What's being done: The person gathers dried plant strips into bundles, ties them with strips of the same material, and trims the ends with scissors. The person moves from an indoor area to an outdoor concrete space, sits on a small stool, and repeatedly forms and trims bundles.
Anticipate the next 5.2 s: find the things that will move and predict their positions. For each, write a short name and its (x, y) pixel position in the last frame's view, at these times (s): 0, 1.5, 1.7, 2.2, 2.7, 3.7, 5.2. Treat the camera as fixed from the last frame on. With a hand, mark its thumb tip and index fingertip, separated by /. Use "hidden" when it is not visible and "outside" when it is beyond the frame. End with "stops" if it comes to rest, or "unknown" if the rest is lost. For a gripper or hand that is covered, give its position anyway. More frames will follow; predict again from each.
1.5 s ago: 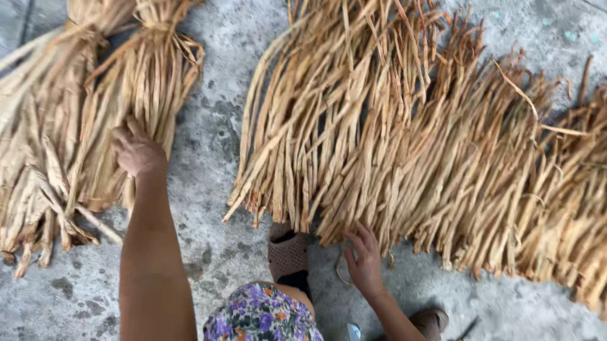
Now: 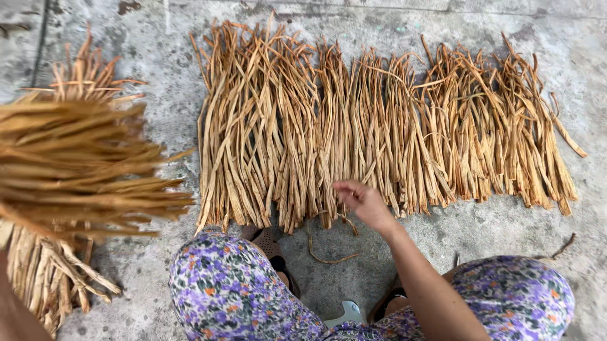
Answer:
bundle of dried plant strips: (66, 169) (445, 148) (432, 152) (419, 157) (422, 168) (411, 146) (407, 153)
single dried tying strip: hidden hidden hidden hidden (388, 160) (361, 146) (374, 172)
left hand: (14, 178)/(3, 176) (424, 194)/(437, 144) (416, 194)/(423, 151) (418, 172)/(421, 146) (422, 154)/(414, 161) (432, 127)/(432, 114) (441, 151)/(436, 139)
right hand: (341, 197)/(333, 189) (428, 170)/(441, 148) (445, 170)/(454, 146) (420, 187)/(455, 134) (422, 169)/(463, 145) (456, 163)/(450, 157) (413, 188)/(424, 180)

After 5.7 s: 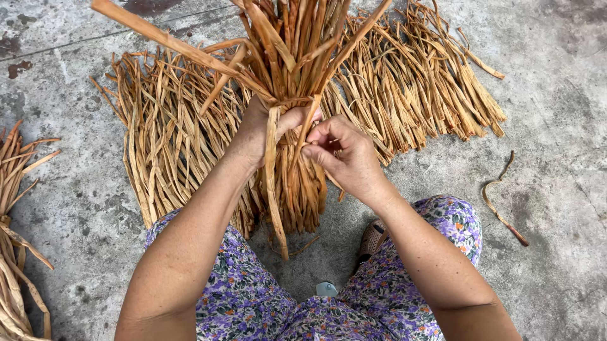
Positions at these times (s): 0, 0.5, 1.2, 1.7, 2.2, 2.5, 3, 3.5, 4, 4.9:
bundle of dried plant strips: (289, 123) (283, 121) (280, 121) (268, 118) (278, 123) (266, 119) (254, 110) (255, 109) (253, 104) (283, 134)
single dried tying strip: (308, 147) (319, 135) (324, 126) (323, 117) (316, 134) (310, 169) (366, 79) hidden hidden hidden
left hand: (309, 110)/(312, 102) (305, 109)/(300, 96) (301, 109)/(298, 101) (286, 107)/(286, 94) (293, 120)/(292, 102) (284, 112)/(285, 96) (277, 100)/(271, 86) (272, 99)/(270, 84) (272, 84)/(266, 79) (309, 144)/(315, 124)
right hand: (310, 148)/(313, 141) (327, 138)/(326, 135) (325, 133)/(329, 138) (419, 92)/(371, 75) (311, 141)/(317, 139) (313, 153)/(310, 165) (443, 82)/(396, 91) (356, 121)/(350, 112) (279, 193)/(279, 191) (278, 211)/(302, 129)

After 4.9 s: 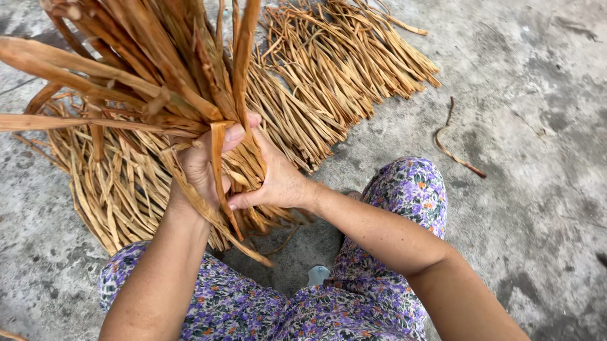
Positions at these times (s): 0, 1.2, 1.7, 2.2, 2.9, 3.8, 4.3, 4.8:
bundle of dried plant strips: (209, 128) (478, 72) (521, 59) (467, 49) (420, 40) (422, 58) stops
yellow-handled scissors: hidden (391, 198) (391, 198) (391, 198) (391, 198) (391, 198) (391, 198) (395, 217)
single dried tying strip: hidden (343, 168) (377, 153) stops
left hand: (238, 132)/(240, 111) (317, 125)/(314, 105) (324, 152)/(326, 119) (312, 156)/(326, 134) (307, 160)/(321, 141) (315, 156)/(331, 136) (326, 159)/(337, 132) (341, 207)/(339, 197)
right hand: (234, 208)/(236, 122) (521, 18)/(542, 7) (565, 35)/(566, 33) unknown

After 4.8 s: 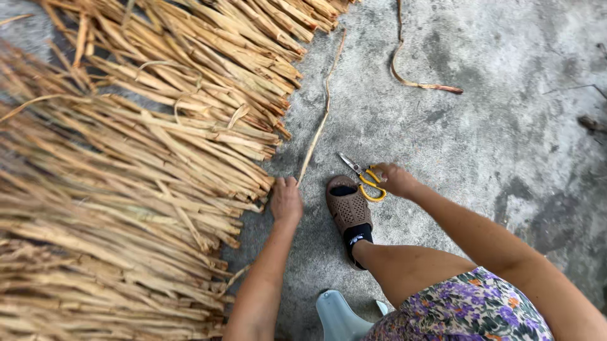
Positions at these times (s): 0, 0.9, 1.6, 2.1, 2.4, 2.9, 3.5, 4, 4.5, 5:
yellow-handled scissors: (365, 178) (355, 187) (278, 256) (203, 304) outside outside outside outside outside outside
left hand: (303, 191)/(295, 182) outside outside outside outside outside outside outside outside outside
right hand: (378, 183)/(377, 168) (348, 167)/(350, 143) (284, 168)/(270, 147) (218, 225)/(200, 206) (155, 247)/(112, 245) outside outside outside outside outside

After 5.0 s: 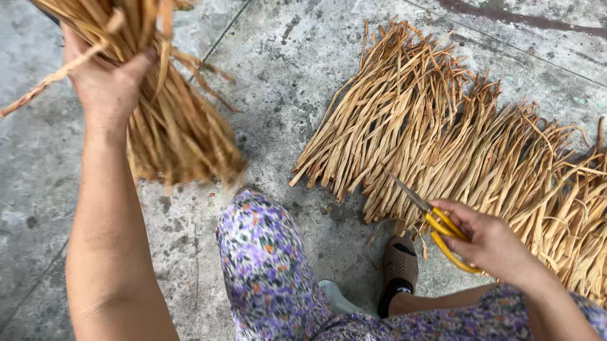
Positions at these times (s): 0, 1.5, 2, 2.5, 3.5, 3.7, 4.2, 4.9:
fanned bundle of dried plant strips: (152, 85) (448, 136) (458, 148) (465, 160) hidden hidden outside outside
yellow-handled scissors: (438, 220) (541, 137) (541, 157) (512, 172) outside outside outside outside
left hand: (155, 60)/(106, 13) (479, 98)/(456, 54) (462, 138)/(453, 71) (492, 140)/(489, 124) unknown
right hand: (442, 234)/(430, 203) (503, 147)/(526, 122) (505, 166)/(531, 134) (485, 183)/(512, 157) outside outside outside outside

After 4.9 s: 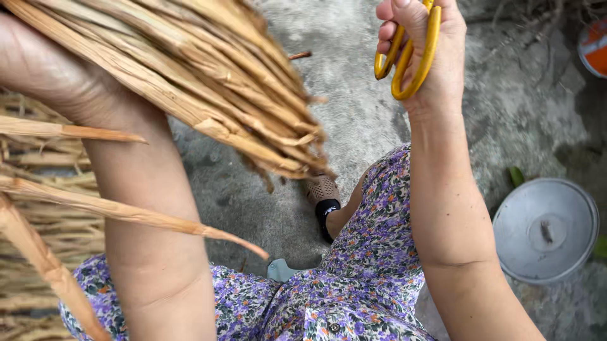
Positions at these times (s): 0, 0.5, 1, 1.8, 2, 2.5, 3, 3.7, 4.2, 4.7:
fanned bundle of dried plant strips: (180, 66) (288, 105) (282, 104) (282, 104) (282, 104) (283, 108) (282, 118) (282, 116) (285, 99) (298, 80)
yellow-handled scissors: (410, 43) (465, 46) (422, 46) (417, 57) (433, 53) (423, 49) (417, 56) (410, 58) (364, 73) (291, 90)
left hand: (49, 48)/outside (195, 146)/(203, 146) (184, 161)/(182, 156) (246, 123)/(256, 101) (234, 127)/(234, 105) (244, 133)/(247, 135) (240, 141)/(246, 148) (238, 128)/(239, 133) (241, 108)/(254, 110) (301, 117)/(295, 108)
right hand: outside (491, 2)/(479, 13) outside/(419, 11) (410, 61)/(399, 51) (427, 61)/(417, 58) (419, 55)/(407, 53) (413, 57)/(401, 53) (401, 58)/(391, 48) (343, 70)/(339, 63) (280, 107)/(293, 82)

